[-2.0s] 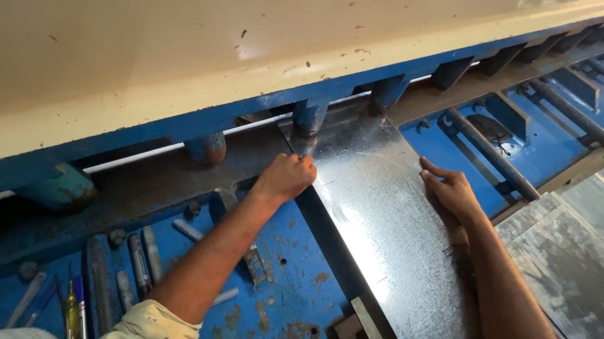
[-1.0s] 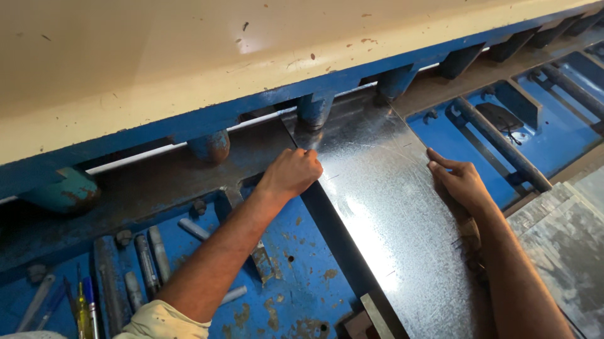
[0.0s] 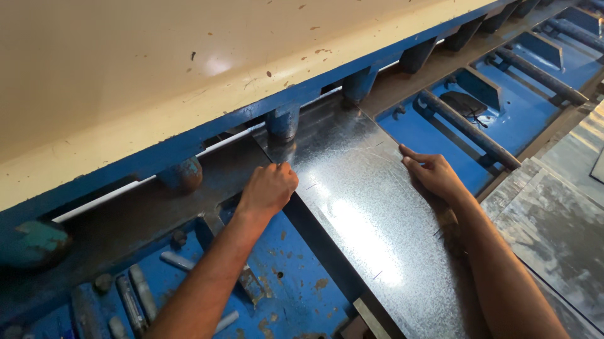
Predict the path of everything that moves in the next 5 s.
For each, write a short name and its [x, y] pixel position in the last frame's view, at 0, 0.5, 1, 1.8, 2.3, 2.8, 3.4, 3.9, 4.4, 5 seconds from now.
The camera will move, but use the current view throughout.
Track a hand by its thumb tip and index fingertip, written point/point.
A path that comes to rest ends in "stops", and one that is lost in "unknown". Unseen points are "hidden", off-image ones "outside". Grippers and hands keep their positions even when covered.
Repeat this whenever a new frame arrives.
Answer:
galvanized metal sheet: [373, 217] [372, 215] [370, 214] [375, 216] [378, 222] [379, 225] [388, 220] [373, 214] [372, 217] [370, 220]
left hand: [285, 176]/[285, 181] [283, 176]/[283, 182] [285, 182]/[286, 180] [301, 193]/[301, 189] [296, 193]/[293, 189] [301, 197]/[298, 186] [370, 274]/[372, 255] [307, 189]/[308, 181] [298, 190]/[299, 166] [302, 189]/[300, 162]
right hand: [404, 160]/[400, 147] [404, 161]/[401, 148] [405, 160]/[401, 147] [403, 162]/[401, 149] [403, 161]/[400, 148] [404, 160]/[408, 142] [446, 204]/[449, 170] [401, 161]/[411, 139] [397, 162]/[401, 145] [395, 157]/[396, 144]

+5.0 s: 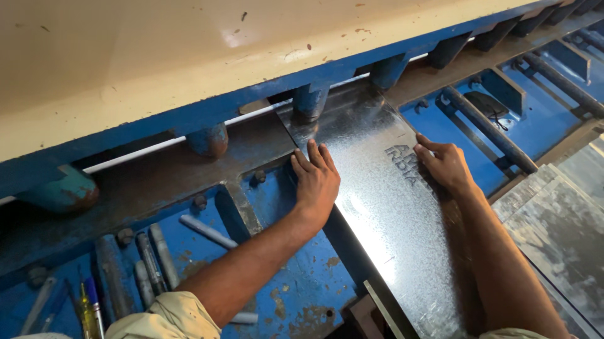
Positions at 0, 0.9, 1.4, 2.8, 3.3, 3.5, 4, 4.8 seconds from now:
left hand: [321, 171]/[321, 143] [321, 172]/[321, 144] [319, 168]/[320, 141] [316, 179]/[327, 152] [319, 182]/[330, 155] [349, 217]/[362, 191] [359, 244]/[375, 213] [312, 173]/[314, 142]
right hand: [417, 148]/[419, 135] [418, 147]/[420, 135] [419, 147]/[419, 135] [418, 147]/[419, 135] [419, 145]/[425, 130] [434, 152]/[451, 128] [460, 200]/[464, 168] [410, 146]/[416, 135]

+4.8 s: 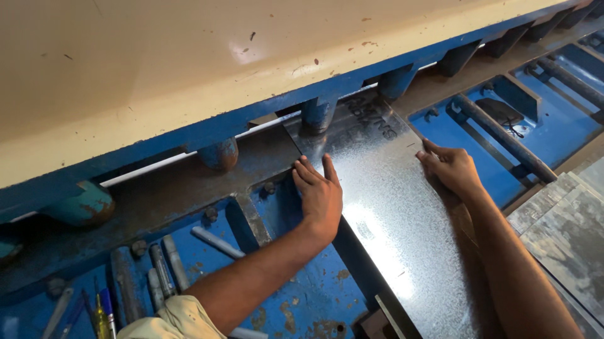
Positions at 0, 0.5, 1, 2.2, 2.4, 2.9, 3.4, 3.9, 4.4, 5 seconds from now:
galvanized metal sheet: [396, 215] [397, 219] [398, 220] [397, 216] [396, 217] [396, 218] [396, 219] [398, 221] [400, 225] [401, 226]
left hand: [322, 185]/[324, 154] [322, 185]/[321, 155] [323, 185]/[322, 157] [323, 183]/[322, 155] [323, 185]/[321, 156] [320, 185]/[320, 155] [321, 183]/[321, 156] [325, 190]/[325, 162] [339, 207]/[342, 178] [336, 204]/[341, 177]
right hand: [421, 156]/[427, 144] [421, 157]/[426, 145] [424, 156]/[428, 147] [424, 156]/[428, 145] [422, 155]/[426, 145] [423, 155]/[427, 146] [424, 155]/[428, 146] [424, 154]/[428, 145] [437, 157]/[447, 142] [481, 220]/[488, 192]

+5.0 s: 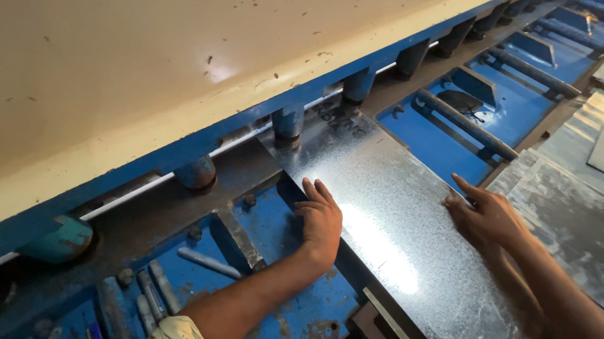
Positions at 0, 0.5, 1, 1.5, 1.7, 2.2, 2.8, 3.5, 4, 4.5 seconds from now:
left hand: [315, 206]/[316, 179] [355, 256]/[363, 220] [298, 196]/[294, 165] [295, 190]/[286, 167] [296, 186]/[286, 163] [293, 188]/[286, 162] [294, 186]/[287, 161] [293, 189]/[285, 161] [294, 190]/[286, 161] [295, 185]/[287, 160]
right hand: [451, 202]/[455, 176] [446, 204]/[454, 175] [386, 152]/[399, 137] [391, 165]/[400, 143] [393, 162]/[399, 147] [394, 162]/[400, 148] [395, 161]/[401, 147] [393, 160]/[400, 157] [393, 160]/[400, 152] [394, 159]/[400, 147]

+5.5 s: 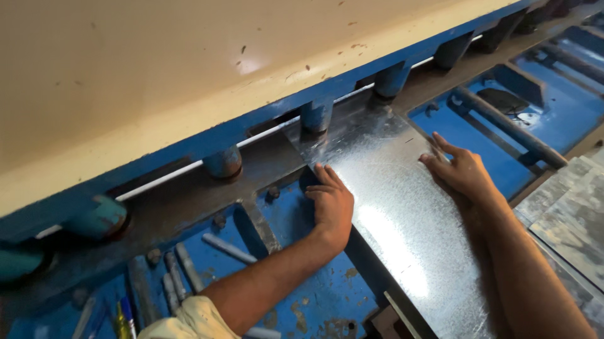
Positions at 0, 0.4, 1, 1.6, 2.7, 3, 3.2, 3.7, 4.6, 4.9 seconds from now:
galvanized metal sheet: [401, 217] [401, 220] [403, 219] [404, 215] [392, 195] [392, 195] [394, 195] [394, 196] [390, 200] [391, 200]
left hand: [329, 189]/[328, 164] [330, 187]/[329, 162] [385, 255]/[405, 227] [351, 224]/[359, 189] [320, 191]/[314, 161] stops
right hand: [423, 157]/[436, 134] [426, 156]/[436, 134] [468, 171]/[476, 150] [459, 190]/[469, 164] [473, 206]/[482, 184] [472, 208]/[480, 189] [474, 208]/[481, 190] [474, 207]/[481, 190] [474, 208]/[480, 195] [474, 209]/[481, 196]

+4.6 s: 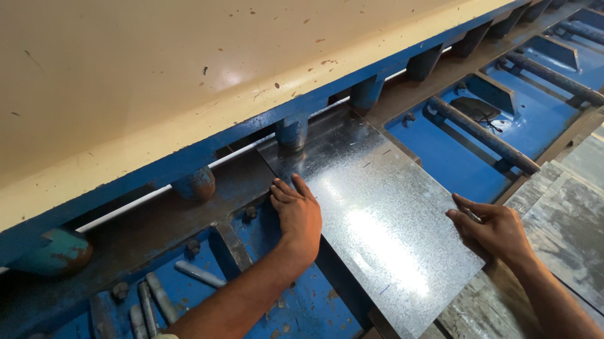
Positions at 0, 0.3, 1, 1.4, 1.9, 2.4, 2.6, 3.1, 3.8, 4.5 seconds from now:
galvanized metal sheet: [370, 212] [371, 212] [372, 207] [372, 208] [369, 210] [374, 208] [374, 208] [374, 207] [369, 211] [354, 190]
right hand: [452, 215]/[457, 201] [453, 216]/[458, 202] [452, 214]/[457, 199] [453, 214]/[457, 199] [454, 215]/[457, 199] [452, 214]/[457, 198] [454, 214]/[458, 200] [453, 214]/[456, 199] [453, 219]/[458, 198] [429, 252]/[421, 196]

